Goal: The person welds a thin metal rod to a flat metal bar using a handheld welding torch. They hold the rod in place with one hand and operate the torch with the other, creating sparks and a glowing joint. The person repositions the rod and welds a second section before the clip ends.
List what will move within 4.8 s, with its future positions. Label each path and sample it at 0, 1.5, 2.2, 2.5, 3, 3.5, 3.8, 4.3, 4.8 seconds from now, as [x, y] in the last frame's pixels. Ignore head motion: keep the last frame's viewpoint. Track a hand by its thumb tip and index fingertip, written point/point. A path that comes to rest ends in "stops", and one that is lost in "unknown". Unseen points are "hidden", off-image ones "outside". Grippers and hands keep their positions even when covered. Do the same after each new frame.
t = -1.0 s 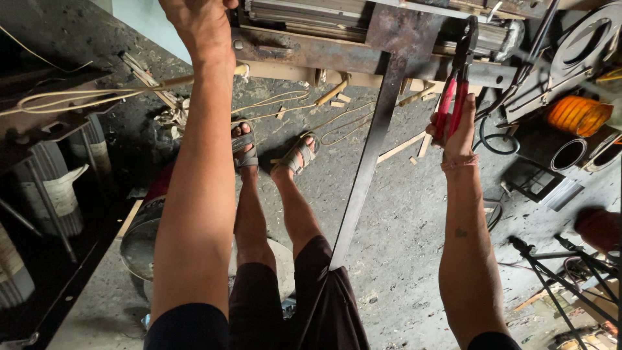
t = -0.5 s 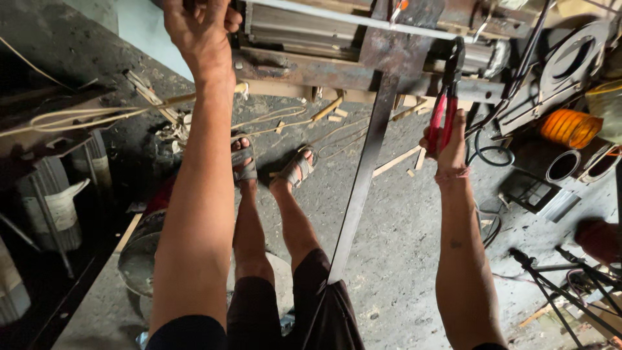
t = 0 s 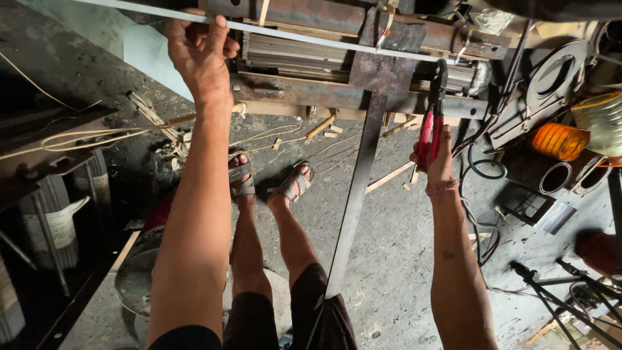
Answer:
red-handled pliers: [434, 110] [435, 111] [437, 111] [439, 111] [441, 109] [432, 138] [398, 194] [375, 238] [364, 249]
left hand: [220, 18]/[205, 15] [220, 19]/[205, 16] [221, 18]/[206, 13] [222, 18]/[210, 14] [225, 22]/[220, 35] [226, 18]/[215, 22] [226, 17]/[211, 12] [220, 17]/[211, 12] [200, 34]/[175, 21]
right hand: [452, 129]/[420, 141] [452, 131]/[420, 143] [453, 131]/[423, 141] [456, 131]/[426, 139] [426, 140]/[416, 145] [417, 171]/[410, 175] [392, 217]/[382, 223] [368, 257]/[364, 264] [360, 268]/[356, 275]

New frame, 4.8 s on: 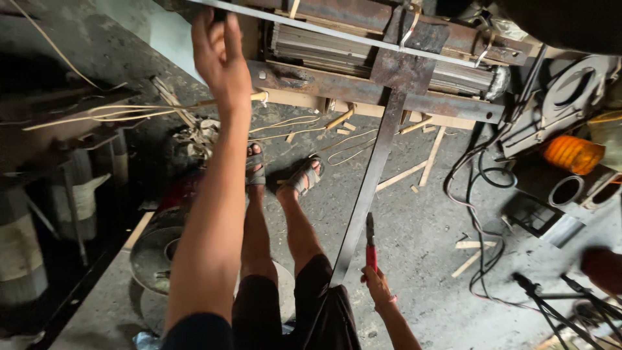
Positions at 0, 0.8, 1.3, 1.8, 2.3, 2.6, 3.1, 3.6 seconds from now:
red-handled pliers: [370, 246] [361, 253] [369, 260] [413, 135] [410, 137] [489, 118] [404, 104] [389, 207]
left hand: [232, 22]/[208, 8] [304, 293]/[301, 282] [317, 282]/[308, 266] [343, 258]/[344, 262] [344, 259]/[345, 260] [344, 259]/[345, 261] [347, 258]/[346, 260] [365, 277]/[363, 271]
right hand: [365, 265]/[361, 272] [349, 279]/[348, 275] [351, 274]/[351, 269] [390, 175]/[384, 171] [395, 168]/[388, 168] [413, 146]/[408, 141] [397, 135]/[390, 148] [364, 226]/[386, 224]

